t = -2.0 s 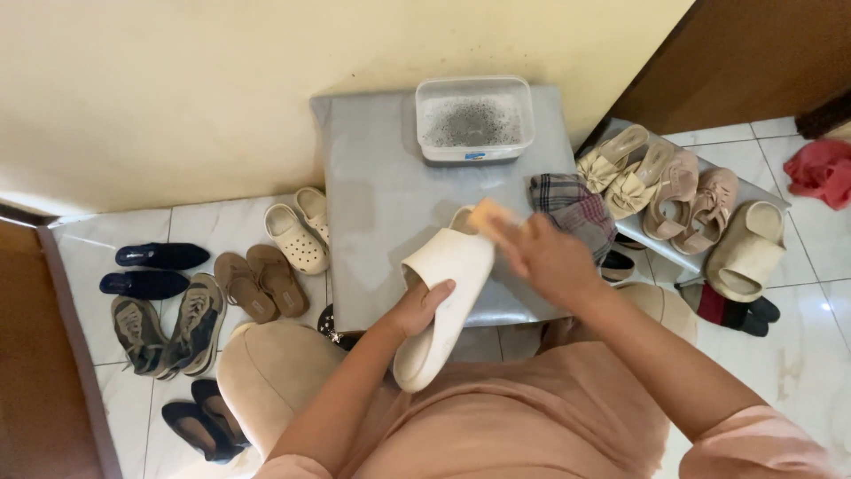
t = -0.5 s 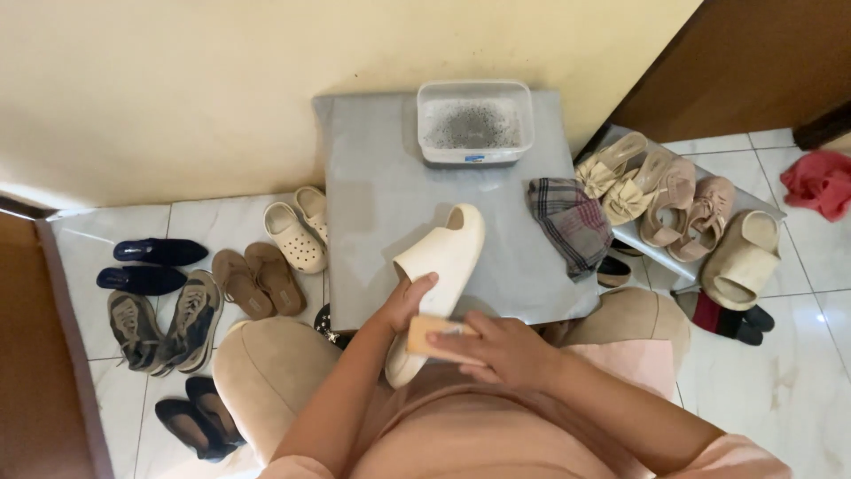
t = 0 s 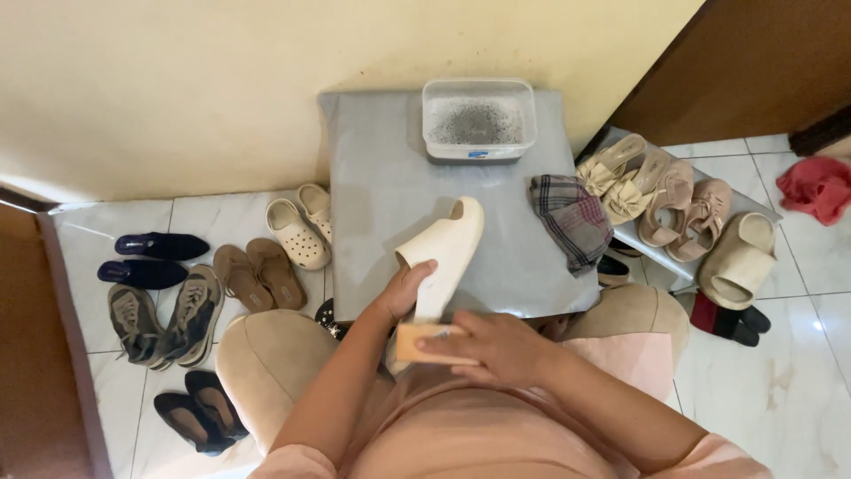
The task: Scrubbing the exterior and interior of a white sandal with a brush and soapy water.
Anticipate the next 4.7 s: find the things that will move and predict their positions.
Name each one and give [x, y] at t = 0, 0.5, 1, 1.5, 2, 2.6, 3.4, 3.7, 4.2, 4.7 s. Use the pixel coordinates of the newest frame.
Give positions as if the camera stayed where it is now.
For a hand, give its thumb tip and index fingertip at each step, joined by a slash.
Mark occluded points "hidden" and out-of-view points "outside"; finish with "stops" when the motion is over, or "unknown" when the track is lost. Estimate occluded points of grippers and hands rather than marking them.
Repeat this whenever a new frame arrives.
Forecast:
white slide sandal: [443, 270] [439, 267] [439, 247] [447, 244] [441, 242] [371, 236] [380, 258] [380, 256] [381, 252] [379, 243]
wooden scrub brush: [432, 343] [436, 298] [469, 256] [424, 330] [417, 347] [553, 233] [486, 115] [481, 119] [479, 105] [496, 109]
left hand: [444, 264]/[448, 262] [430, 258]/[437, 256] [445, 225]/[433, 224] [448, 231]/[435, 222] [434, 231]/[441, 226] [374, 232]/[374, 226] [427, 284]/[395, 261] [429, 283]/[396, 258] [431, 280]/[400, 257] [428, 268]/[398, 257]
right hand: [451, 368]/[419, 346] [456, 333]/[435, 303] [474, 294]/[465, 255] [436, 360]/[415, 331] [437, 372]/[409, 346] [563, 256]/[531, 223] [497, 125]/[504, 107] [487, 127]/[498, 115] [491, 124]/[498, 101] [512, 126]/[505, 93]

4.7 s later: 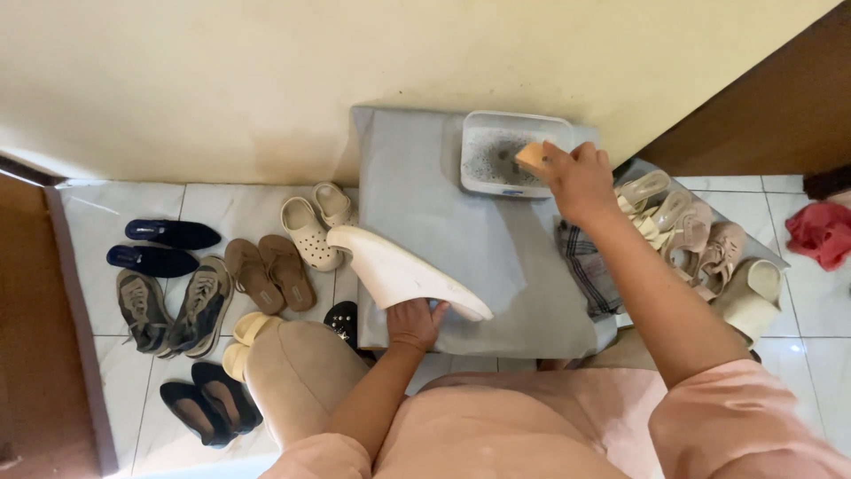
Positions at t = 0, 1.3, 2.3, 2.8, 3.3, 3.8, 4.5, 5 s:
wooden scrub brush: [537, 158] [545, 176] [493, 306] [449, 283] [436, 278] [442, 287] [442, 280] [452, 287]
left hand: [451, 303]/[419, 286] [448, 299]/[415, 290] [453, 304]/[420, 292] [459, 305]/[420, 288] [458, 303]/[422, 299] stops
right hand: [550, 177]/[548, 145] [543, 198]/[555, 172] [510, 328]/[491, 303] [461, 305]/[445, 280] [448, 298]/[432, 275] [451, 305]/[436, 285] [451, 300]/[439, 279] [460, 305]/[447, 283]

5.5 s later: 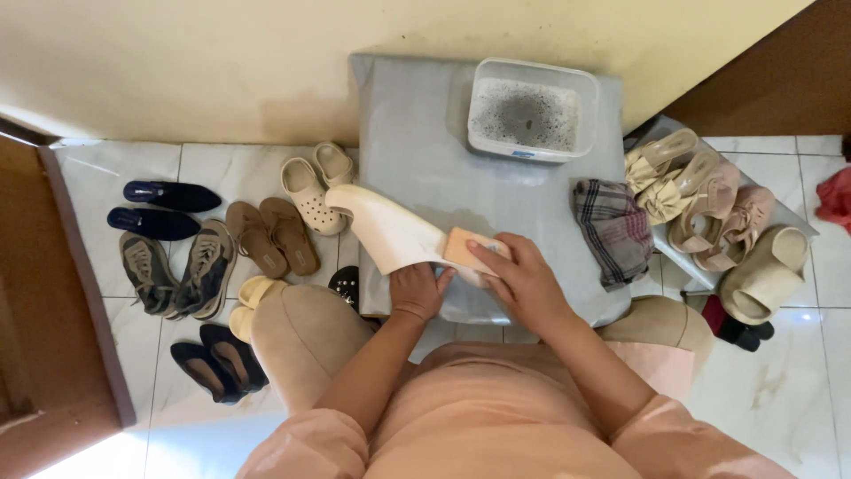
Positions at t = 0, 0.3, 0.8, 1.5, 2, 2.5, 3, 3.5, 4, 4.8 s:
wooden scrub brush: [476, 253] [490, 263] [446, 246] [473, 264] [448, 256] [436, 238] [479, 257] [508, 274] [492, 262] [473, 256]
right hand: [484, 274]/[473, 247] [494, 282]/[482, 256] [454, 264]/[441, 247] [481, 279]/[467, 265] [456, 269]/[442, 255] [442, 256]/[430, 237] [482, 275]/[473, 253] [510, 293]/[504, 268] [490, 283]/[486, 253] [477, 271]/[464, 250]

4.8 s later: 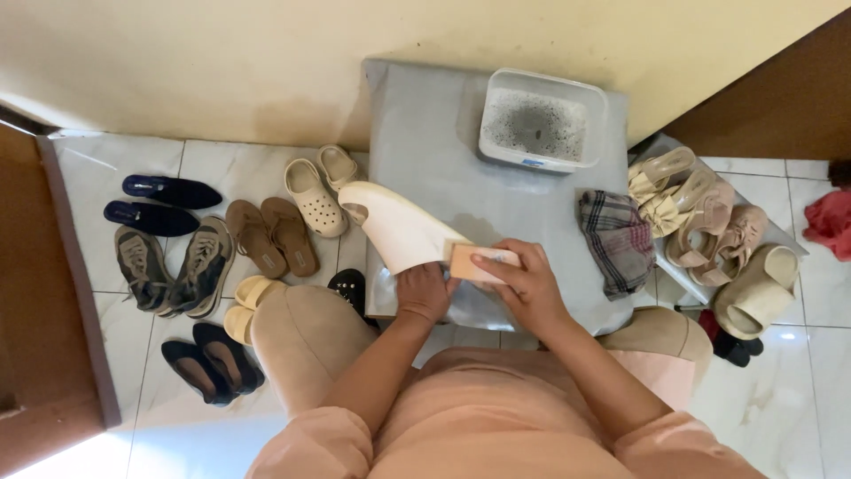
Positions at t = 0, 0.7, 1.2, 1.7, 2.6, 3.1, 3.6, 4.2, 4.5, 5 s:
wooden scrub brush: [484, 263] [504, 273] [429, 222] [409, 206] [521, 233] [521, 243] stops
gray and maroon plaid cloth: [616, 239] [616, 239] [616, 239] [616, 239] [616, 239] [617, 218] [361, 138] [383, 195] [430, 225] [489, 264]
right hand: [488, 278]/[477, 257] [505, 287]/[497, 262] [433, 248]/[420, 219] [416, 229]/[402, 201] [529, 257]/[531, 229] [626, 229]/[616, 210] [375, 178]/[357, 145] [396, 226]/[390, 219] [450, 258]/[444, 249] [509, 299]/[500, 294]

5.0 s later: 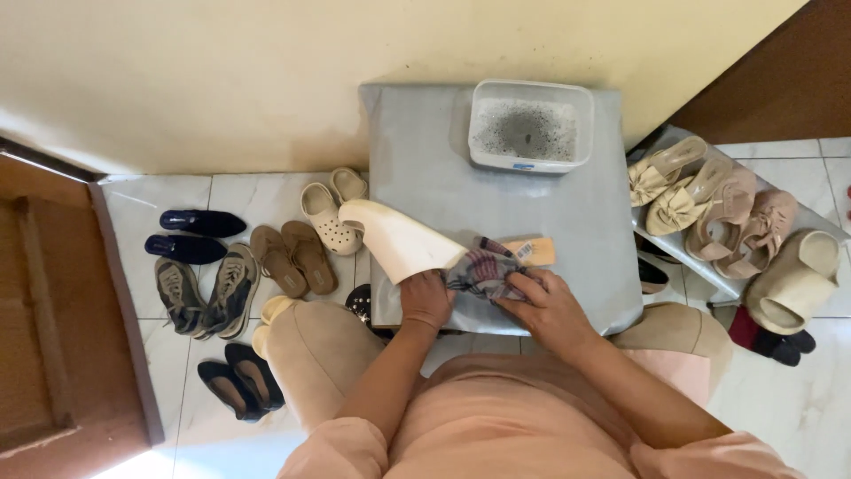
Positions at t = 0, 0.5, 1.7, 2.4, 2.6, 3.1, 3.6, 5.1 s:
white slide sandal: [414, 246] [415, 248] [409, 247] [412, 249] [410, 249] [413, 248] [411, 247] [453, 316]
wooden scrub brush: [528, 251] [528, 251] [420, 211] [492, 240] [454, 233] [506, 255] [512, 284] [518, 238]
gray and maroon plaid cloth: [484, 270] [581, 219] [574, 214] stops
left hand: [453, 286]/[433, 281] [460, 279]/[425, 263] [463, 278]/[430, 272] [466, 279]/[433, 276] [470, 276]/[435, 272] [464, 276]/[431, 272] [460, 285]/[428, 264] [464, 287]/[475, 295]
right hand: [508, 303]/[499, 299] [602, 241]/[585, 224] [424, 229]/[415, 201] [493, 260]/[492, 225] [450, 256]/[443, 226] [506, 273]/[505, 237] [514, 303]/[509, 269] [504, 261]/[507, 224]

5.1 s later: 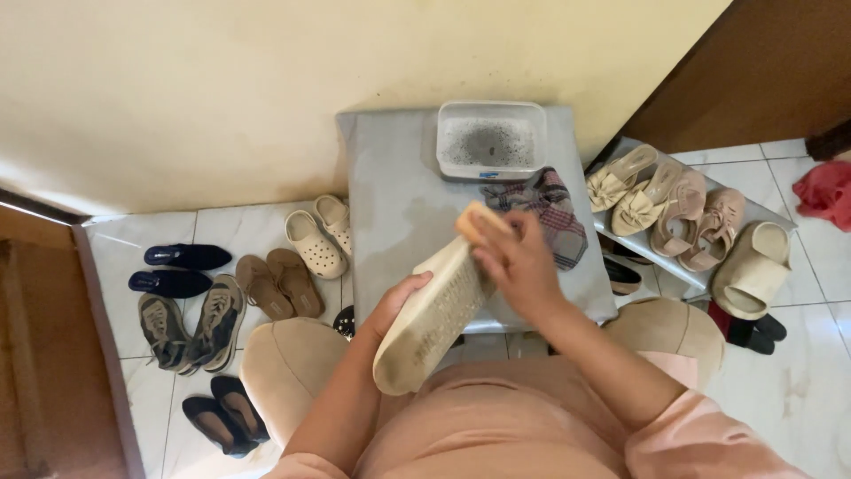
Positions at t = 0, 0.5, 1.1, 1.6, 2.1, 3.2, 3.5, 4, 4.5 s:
white slide sandal: [432, 309] [435, 274] [442, 252] stops
wooden scrub brush: [485, 229] [482, 240] [449, 294] [448, 300] [448, 306] [495, 211] [438, 302] [438, 315] [435, 307]
left hand: [440, 277]/[453, 289] [440, 260]/[453, 270] [423, 250]/[454, 272] [428, 256]/[437, 288] [415, 231]/[447, 265] [419, 254]/[438, 282] [422, 233]/[453, 265] [419, 233]/[455, 259] [410, 236]/[450, 255]
right hand: [475, 252]/[475, 217] [479, 266]/[476, 234] [451, 315]/[433, 292] [452, 313]/[429, 298] [436, 315]/[452, 305] [493, 235]/[487, 204] [441, 311]/[425, 305] [451, 317]/[423, 318] [435, 318]/[430, 310]

